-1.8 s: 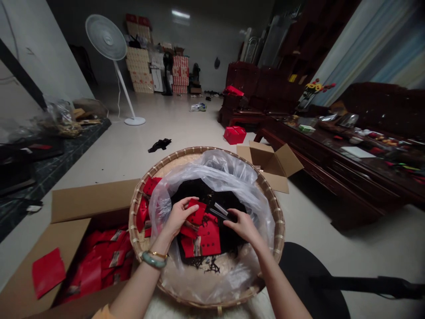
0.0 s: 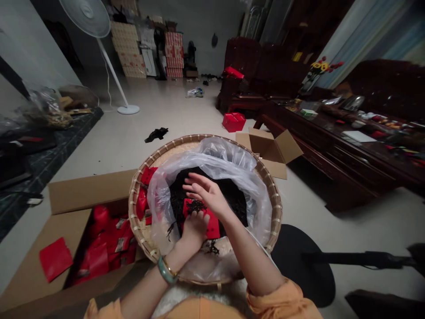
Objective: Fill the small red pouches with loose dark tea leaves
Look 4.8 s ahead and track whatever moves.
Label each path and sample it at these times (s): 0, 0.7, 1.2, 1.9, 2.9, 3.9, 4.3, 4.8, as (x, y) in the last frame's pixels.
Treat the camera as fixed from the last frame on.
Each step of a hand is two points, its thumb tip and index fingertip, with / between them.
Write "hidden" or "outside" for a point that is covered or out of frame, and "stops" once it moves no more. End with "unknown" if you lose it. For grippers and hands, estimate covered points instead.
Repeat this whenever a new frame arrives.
small red tea pouch: (195, 210) (202, 199) (199, 205) (199, 202) (198, 197) (191, 193) stops
left hand: (206, 234)/(209, 221) (200, 199)/(201, 201) (199, 195)/(198, 194) (197, 195)/(199, 193) (196, 197)/(190, 181) stops
right hand: (191, 184)/(188, 171) (208, 197)/(206, 181) (206, 196)/(202, 184) (207, 193)/(206, 194) (205, 193)/(196, 193) (222, 188)/(225, 178) (221, 188)/(224, 180) (223, 188)/(222, 181)

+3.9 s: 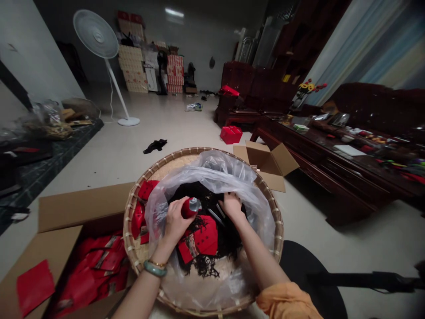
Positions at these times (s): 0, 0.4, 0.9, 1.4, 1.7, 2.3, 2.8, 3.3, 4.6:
handful of dark tea leaves: hidden hidden (226, 201) (226, 209) (221, 212) (221, 204) (218, 209) (218, 212) (196, 206)
right hand: (221, 202)/(223, 193) (220, 203)/(223, 194) (222, 203)/(221, 196) (231, 203)/(226, 201) (229, 203)/(226, 202) (229, 191)/(225, 189) (222, 202)/(218, 196) (223, 203)/(221, 197) (224, 191)/(210, 191)

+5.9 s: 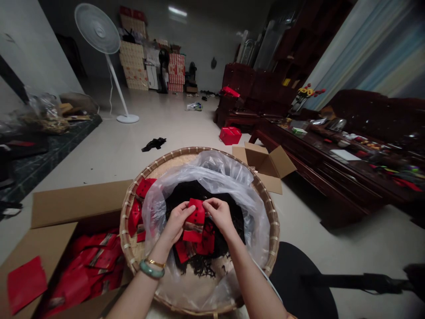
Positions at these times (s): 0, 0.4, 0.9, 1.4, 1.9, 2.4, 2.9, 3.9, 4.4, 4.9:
black handheld heat sealer: (212, 222) (212, 222) (212, 222) (212, 222) hidden hidden hidden (223, 218) (211, 212) (204, 216)
small red tea pouch: (194, 221) (193, 216) (192, 216) (191, 213) (191, 215) (191, 218) (195, 226) (190, 223) (195, 228) (194, 234)
left hand: (198, 210)/(197, 206) (200, 220)/(198, 210) (198, 220)/(198, 211) (199, 217)/(195, 208) (200, 219)/(195, 212) (199, 216)/(195, 213) (199, 212)/(200, 212) (197, 214)/(196, 212) (202, 222)/(202, 219) (204, 223)/(202, 219)
right hand: (203, 203)/(203, 206) (205, 209)/(199, 208) (202, 216)/(201, 214) (210, 195)/(208, 199) (194, 213)/(195, 208) (195, 211)/(196, 206) (200, 206)/(200, 210) (221, 221)/(229, 212) (214, 220)/(211, 212) (210, 221)/(206, 214)

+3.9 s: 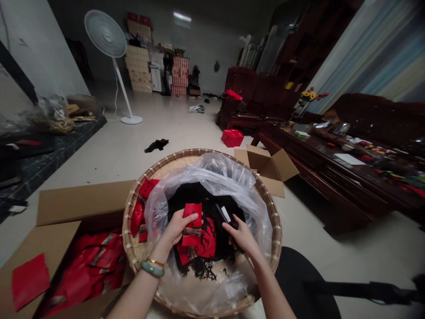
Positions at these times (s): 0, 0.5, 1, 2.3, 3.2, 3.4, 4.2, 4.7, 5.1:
black handheld heat sealer: (226, 220) (214, 214) (208, 217) (205, 218) (206, 218) (206, 218) (206, 217) (206, 217) (207, 213)
small red tea pouch: (192, 224) (197, 229) (196, 235) (192, 235) (192, 235) (192, 235) (192, 235) (193, 235) (194, 230)
left hand: (199, 215)/(198, 213) (205, 224)/(205, 220) (206, 225)/(204, 221) (197, 207)/(202, 212) (198, 207)/(201, 213) (198, 208)/(201, 213) (198, 208)/(201, 213) (196, 207)/(200, 213) (203, 222)/(203, 211)
right hand: (223, 223)/(231, 214) (216, 222)/(213, 213) (212, 223)/(208, 216) (196, 216)/(206, 216) (196, 216)/(206, 217) (196, 216)/(206, 218) (196, 216)/(206, 217) (198, 219)/(206, 218) (205, 215)/(208, 221)

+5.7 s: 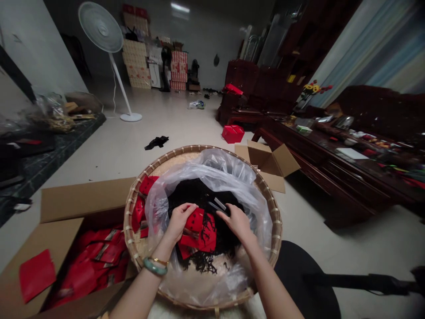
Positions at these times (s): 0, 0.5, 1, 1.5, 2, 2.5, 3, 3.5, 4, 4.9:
black handheld heat sealer: (222, 209) (228, 209) (235, 210) stops
small red tea pouch: (193, 227) (194, 230) (199, 200) hidden hidden hidden hidden hidden hidden hidden
stack of flat red pouches: (205, 241) (205, 241) (205, 241) (200, 237) (201, 232) (199, 218) (200, 217) (200, 226) (201, 224) (200, 240)
small red tea pouch: hidden hidden hidden hidden hidden hidden hidden hidden (198, 240) (198, 225)
left hand: (198, 206)/(197, 208) (198, 204)/(200, 210) (194, 222)/(194, 218) (192, 243)/(193, 210) (187, 230)/(195, 219) (183, 221)/(189, 201) (189, 220)/(188, 208) (192, 232)/(196, 227) (190, 233)/(197, 228) (195, 218)/(197, 215)
right hand: (218, 211)/(224, 206) (202, 209)/(204, 215) (213, 195)/(213, 197) (203, 222)/(200, 210) (209, 231)/(206, 221) (205, 229)/(207, 202) (215, 220)/(214, 206) (211, 229)/(208, 225) (210, 238)/(208, 238) (208, 224)/(203, 217)

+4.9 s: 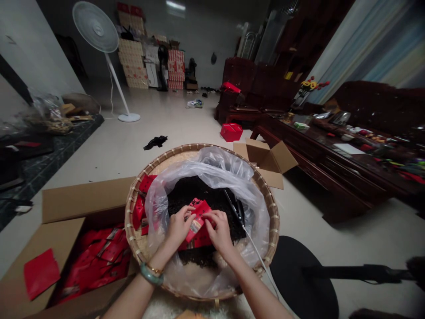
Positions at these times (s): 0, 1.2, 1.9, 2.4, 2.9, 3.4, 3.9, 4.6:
small red tea pouch: (197, 221) (199, 222) (205, 221) (204, 211) (201, 210) (192, 201) (190, 201) (189, 204)
handful of dark tea leaves: hidden hidden hidden hidden hidden hidden (209, 205) (218, 205)
left hand: (194, 214)/(196, 211) (194, 213)/(195, 215) (199, 218)/(200, 220) (198, 217)/(205, 199) (197, 218)/(202, 200) (193, 209)/(188, 194) stops
right hand: (208, 220)/(203, 213) (209, 220)/(207, 205) (203, 225)/(198, 226) unknown

